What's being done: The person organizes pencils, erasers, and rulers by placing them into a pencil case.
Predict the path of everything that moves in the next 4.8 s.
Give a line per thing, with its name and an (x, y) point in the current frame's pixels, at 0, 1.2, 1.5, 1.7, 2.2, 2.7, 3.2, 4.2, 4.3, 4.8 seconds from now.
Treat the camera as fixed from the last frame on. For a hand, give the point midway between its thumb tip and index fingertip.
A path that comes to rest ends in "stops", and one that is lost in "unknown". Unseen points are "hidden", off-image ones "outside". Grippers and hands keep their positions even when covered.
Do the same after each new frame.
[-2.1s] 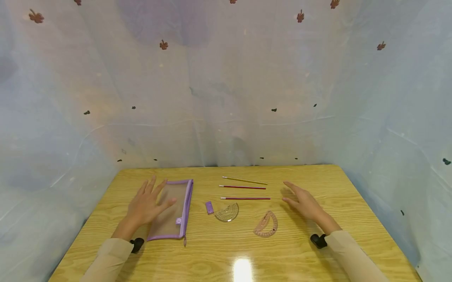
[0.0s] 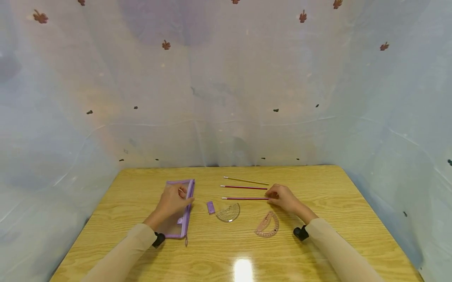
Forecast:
red pencil: (246, 198) (246, 198) (247, 198) (247, 198) (248, 198) (249, 196) (246, 193) (230, 191) (229, 191) (222, 190)
right hand: (264, 198) (264, 199) (265, 198) (265, 197) (265, 198) (265, 197) (263, 195) (246, 193) (245, 193) (238, 192)

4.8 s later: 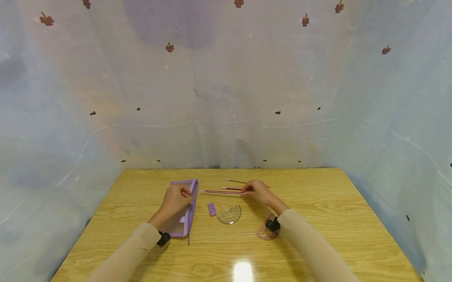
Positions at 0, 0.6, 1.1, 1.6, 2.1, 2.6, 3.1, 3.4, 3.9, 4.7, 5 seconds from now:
red pencil: (224, 192) (217, 193) (211, 192) (206, 192) (202, 191) (199, 191) (199, 189) (199, 189) (197, 191) (195, 194) (194, 196)
right hand: (239, 194) (233, 195) (228, 195) (222, 194) (218, 194) (214, 194) (211, 194) (210, 195) (207, 197) (203, 202) (199, 204)

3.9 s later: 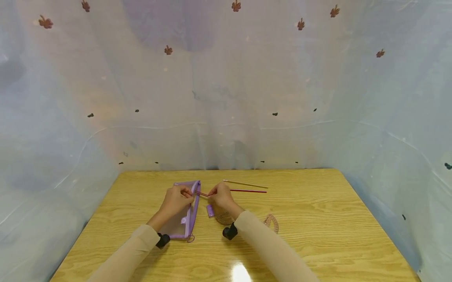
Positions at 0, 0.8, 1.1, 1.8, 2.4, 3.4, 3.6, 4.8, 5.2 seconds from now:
red pencil: (196, 192) (193, 195) (192, 197) (191, 203) (191, 207) hidden hidden hidden hidden
right hand: (205, 199) (201, 204) (198, 206) (192, 211) (189, 212) (188, 213) (190, 211) (208, 199) (214, 198)

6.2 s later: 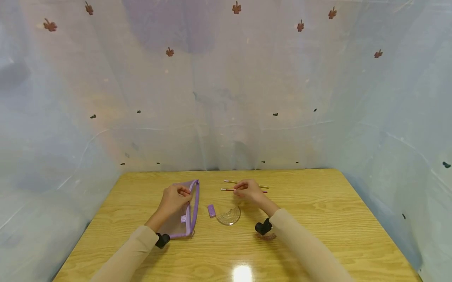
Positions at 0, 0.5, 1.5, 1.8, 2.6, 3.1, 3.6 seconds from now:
red pencil: (232, 190) (232, 190) (232, 190) (232, 190) (232, 190) (232, 190) (247, 188)
right hand: (231, 191) (240, 189) (254, 186) (257, 187) (260, 191) stops

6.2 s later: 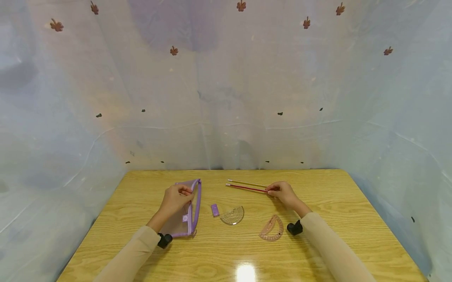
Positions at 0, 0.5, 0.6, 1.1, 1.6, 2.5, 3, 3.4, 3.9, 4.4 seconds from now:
red pencil: (249, 188) (245, 188) (244, 187) (238, 189) (232, 190) (222, 192) (215, 191) (211, 191) (205, 190) (200, 191)
right hand: (265, 192) (262, 191) (261, 191) (254, 192) (248, 193) (237, 194) (232, 194) (228, 194) (221, 195) (216, 195)

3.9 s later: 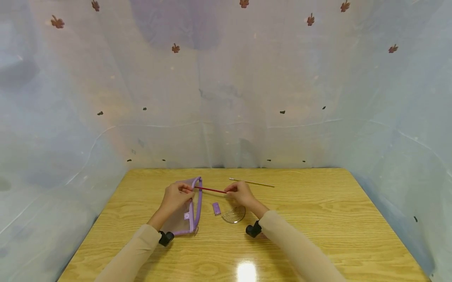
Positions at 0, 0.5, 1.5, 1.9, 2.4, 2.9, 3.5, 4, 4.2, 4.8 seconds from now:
red pencil: (206, 189) (202, 189) (197, 191) (195, 193) (194, 196) (192, 198) (193, 204) (193, 207) (193, 208) hidden
right hand: (223, 193) (217, 194) (210, 198) (206, 201) (203, 204) (199, 207) (195, 211) (193, 213) stops

